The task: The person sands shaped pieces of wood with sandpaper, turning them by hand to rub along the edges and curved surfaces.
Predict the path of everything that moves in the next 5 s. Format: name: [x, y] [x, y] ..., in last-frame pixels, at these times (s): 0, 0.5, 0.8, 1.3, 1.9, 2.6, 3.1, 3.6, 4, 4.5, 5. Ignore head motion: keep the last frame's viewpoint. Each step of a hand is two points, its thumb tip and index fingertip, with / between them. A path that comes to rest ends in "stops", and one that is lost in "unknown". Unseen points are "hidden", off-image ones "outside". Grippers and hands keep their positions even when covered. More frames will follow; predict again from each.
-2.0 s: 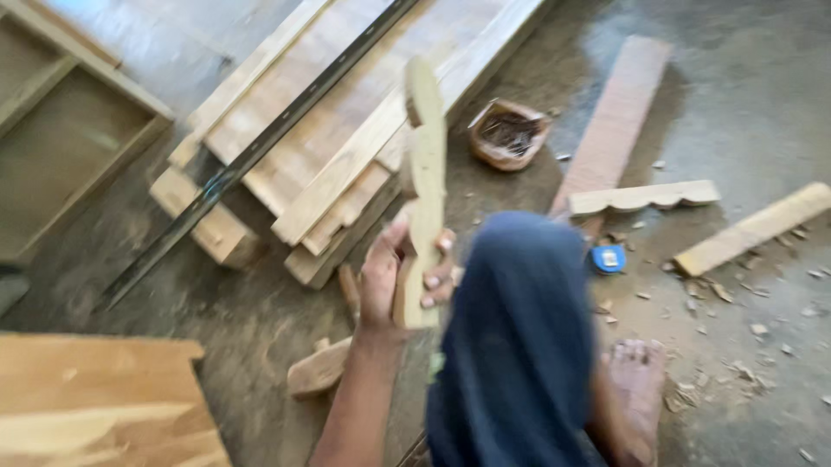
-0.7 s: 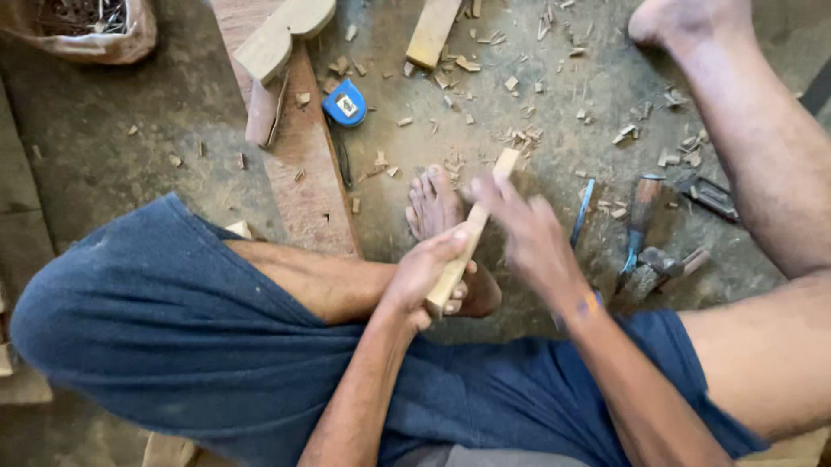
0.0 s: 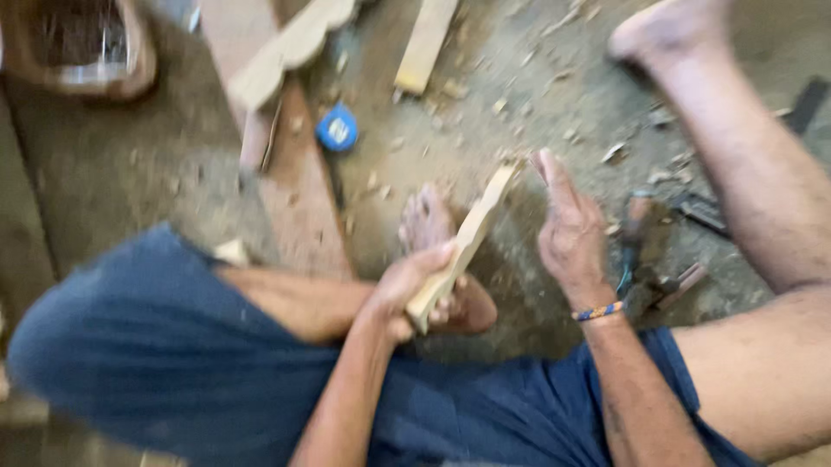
scalloped light wood piece: [465, 244] [463, 251] [462, 247] [451, 242] [492, 185] [492, 193] [490, 197] [478, 194] [481, 201] [496, 203] [504, 202]
folded reddish-brown sandpaper: [538, 171] [497, 183] [497, 180] [509, 150] [530, 173] [528, 172] [518, 181] [524, 178] [511, 158] [534, 171] [515, 183]
left hand: [443, 252]/[460, 256] [457, 258]/[470, 262] [454, 254]/[468, 245] [435, 236]/[456, 230] [468, 186]/[455, 182] [466, 203]/[456, 202] [470, 196]/[462, 197] [441, 188]/[432, 194] [456, 215]/[446, 219] [467, 210]/[457, 213] [487, 225]/[473, 194]
right hand: [558, 203]/[544, 152] [524, 223]/[488, 179] [527, 222]/[487, 180] [518, 174]/[503, 140] [521, 173]/[531, 156] [520, 175]/[519, 166] [510, 183]/[516, 175] [519, 182]/[521, 170] [508, 166]/[510, 172] [543, 160]/[537, 152] [511, 182]/[505, 178]

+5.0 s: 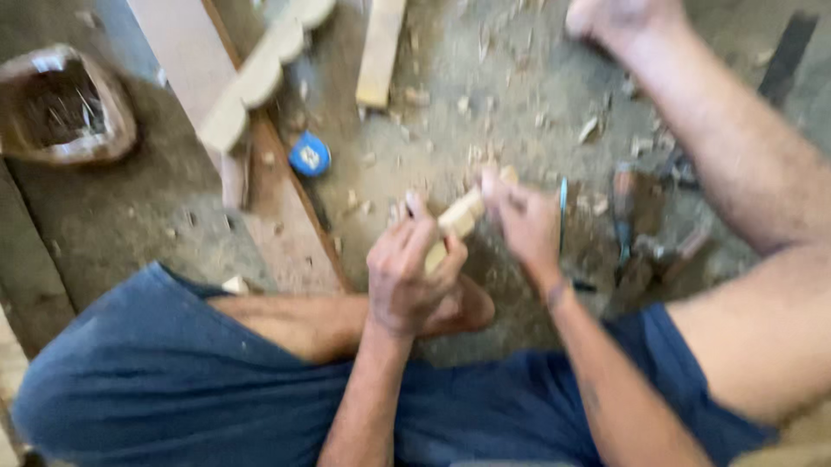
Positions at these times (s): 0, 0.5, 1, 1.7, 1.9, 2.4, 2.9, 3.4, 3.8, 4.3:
scalloped light wood piece: [461, 217] [462, 224] [465, 230] [454, 226] [457, 229] [466, 241] [464, 227] [456, 221] [454, 235] [458, 232]
folded reddish-brown sandpaper: [495, 191] [483, 199] [482, 176] [480, 207] [471, 208] [483, 201] [487, 196] [495, 201] [476, 187] [482, 194]
left hand: [449, 241]/[427, 214] [451, 235]/[440, 222] [443, 239]/[437, 233] [425, 234]/[418, 237] [438, 237]/[428, 234] [460, 258]/[449, 258] [459, 259]/[447, 265] [434, 224]/[423, 233] [448, 247]/[438, 239] [441, 236]/[429, 217]
right hand: [489, 191]/[485, 187] [483, 201]/[483, 200] [477, 163]/[483, 151] [498, 242]/[463, 200] [500, 230]/[464, 192] [503, 221]/[471, 191] [496, 234]/[474, 203] [492, 204]/[494, 210] [472, 194]/[482, 207] [474, 194]/[482, 185]

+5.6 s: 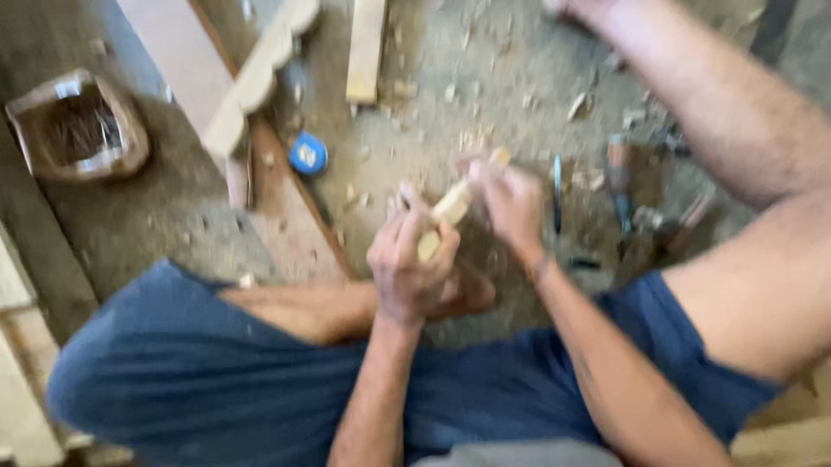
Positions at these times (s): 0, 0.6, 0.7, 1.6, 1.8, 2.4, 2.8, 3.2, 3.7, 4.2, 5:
scalloped light wood piece: [454, 205] [443, 206] [443, 202] [444, 206] [431, 188] [427, 193] [411, 198] [411, 206] [413, 191] [408, 195] [434, 195]
folded reddish-brown sandpaper: [476, 175] [464, 170] [462, 163] [470, 160] [501, 144] [480, 147] [468, 150] [473, 162] [432, 172] [444, 129] [460, 173]
left hand: [443, 230]/[433, 232] [409, 221]/[402, 224] [420, 217]/[409, 222] [426, 208]/[415, 205] [393, 194]/[383, 202] [396, 200]/[385, 210] [366, 195]/[367, 206] [374, 204]/[369, 211] [372, 204]/[371, 210] [375, 198]/[371, 203] [398, 193]/[387, 205]
right hand: [473, 181]/[485, 184] [491, 205]/[452, 157] [490, 194]/[450, 152] [497, 171]/[458, 144] [527, 165]/[496, 126] [502, 165]/[468, 130] [491, 178]/[456, 124] [489, 195]/[464, 152] [464, 208]/[421, 162] [464, 151]/[424, 108] [483, 184]/[446, 153]

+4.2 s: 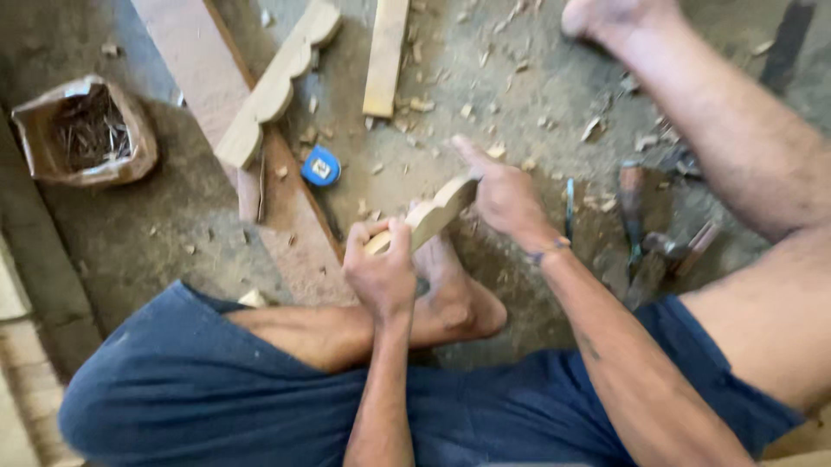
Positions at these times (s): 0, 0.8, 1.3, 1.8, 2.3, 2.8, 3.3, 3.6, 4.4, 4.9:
scalloped light wood piece: [428, 217] [456, 219] [445, 209] [439, 194] [443, 197] [460, 217] [468, 229] [475, 226] [508, 200] [532, 202]
folded reddish-brown sandpaper: [469, 153] [480, 198] [542, 180] [470, 160] [467, 175] [474, 192] [493, 181] [496, 186] [551, 228] [537, 204]
left hand: [396, 216]/[391, 221] [420, 214]/[408, 225] [400, 219]/[395, 225] [396, 214]/[389, 221] [406, 214]/[398, 220] [444, 229]/[436, 222] [476, 256]/[464, 262] [474, 245]/[464, 252] [426, 239]/[420, 236] [476, 228]/[486, 216]
right hand: [485, 176]/[451, 131] [503, 211]/[469, 177] [556, 219]/[546, 162] [484, 206]/[451, 151] [486, 223]/[456, 169] [513, 219]/[467, 176] [516, 210]/[488, 178] [524, 214]/[492, 175] [575, 194]/[536, 192] [559, 174]/[529, 185]

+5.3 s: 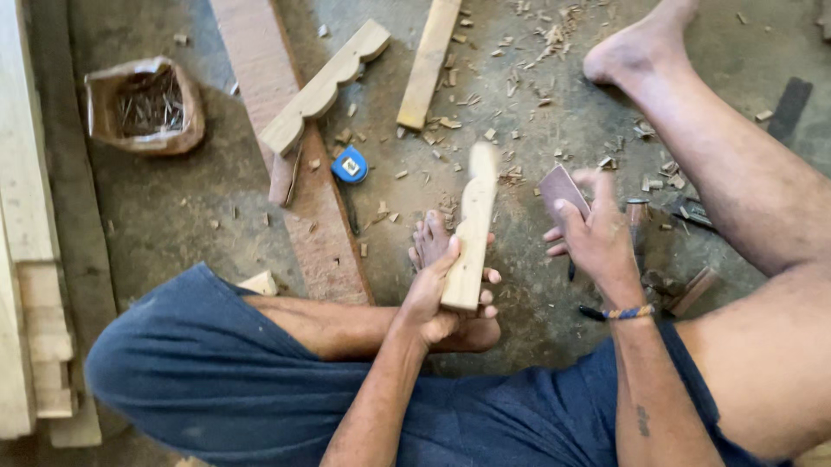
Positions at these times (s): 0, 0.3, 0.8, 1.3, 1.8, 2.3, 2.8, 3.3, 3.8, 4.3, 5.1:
scalloped light wood piece: [473, 230] [464, 235] [469, 231] [465, 243] [463, 248] [471, 241] [468, 252] [468, 250] [475, 247] [479, 251] [467, 249]
folded reddish-brown sandpaper: [564, 197] [468, 235] [470, 202] [529, 195] [486, 188] [497, 168] [488, 185] [485, 172] [493, 193] [496, 172] [497, 153]
left hand: [455, 242]/[487, 240] [445, 254]/[472, 264] [453, 258]/[475, 276] [481, 280]/[420, 224] [467, 286]/[413, 222] [469, 290]/[450, 273] [469, 288]/[467, 273] [467, 288]/[472, 287] [468, 299]/[474, 295] [473, 294]/[477, 293] [464, 283]/[470, 282]
right hand: [555, 206]/[565, 177] [494, 268]/[458, 229] [495, 232]/[460, 194] [548, 216]/[524, 177] [506, 203]/[472, 178] [522, 204]/[478, 163] [516, 214]/[478, 181] [511, 198]/[474, 163] [520, 207]/[484, 180] [524, 202]/[486, 164] [510, 184]/[482, 162]

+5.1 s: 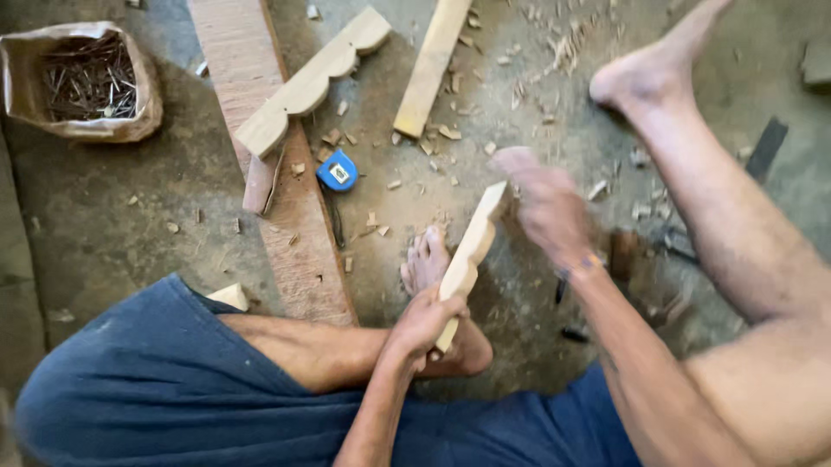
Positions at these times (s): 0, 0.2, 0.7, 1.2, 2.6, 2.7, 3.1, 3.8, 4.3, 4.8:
scalloped light wood piece: [467, 259] [472, 253] [472, 261] [481, 267] [468, 255] [467, 271] [491, 229] [500, 241] [465, 218] [470, 230]
folded reddish-brown sandpaper: [512, 163] [502, 205] [504, 177] [512, 234] [481, 208] [478, 247] [584, 196] [535, 236] [595, 211] [478, 202]
left hand: [463, 297]/[466, 294] [462, 301]/[467, 294] [464, 310]/[464, 297] [475, 309]/[457, 283] [470, 294]/[465, 277] [468, 300]/[425, 243] [488, 307]/[466, 277] [508, 238]/[452, 159] [422, 242]/[404, 224] [442, 263]/[439, 241]
right hand: [520, 197]/[495, 170] [525, 221]/[488, 194] [529, 209]/[502, 170] [531, 247]/[493, 213] [510, 247]/[478, 208] [510, 268]/[468, 225] [563, 221]/[604, 156] [521, 262]/[505, 233] [593, 207]/[597, 172] [469, 208]/[463, 211]

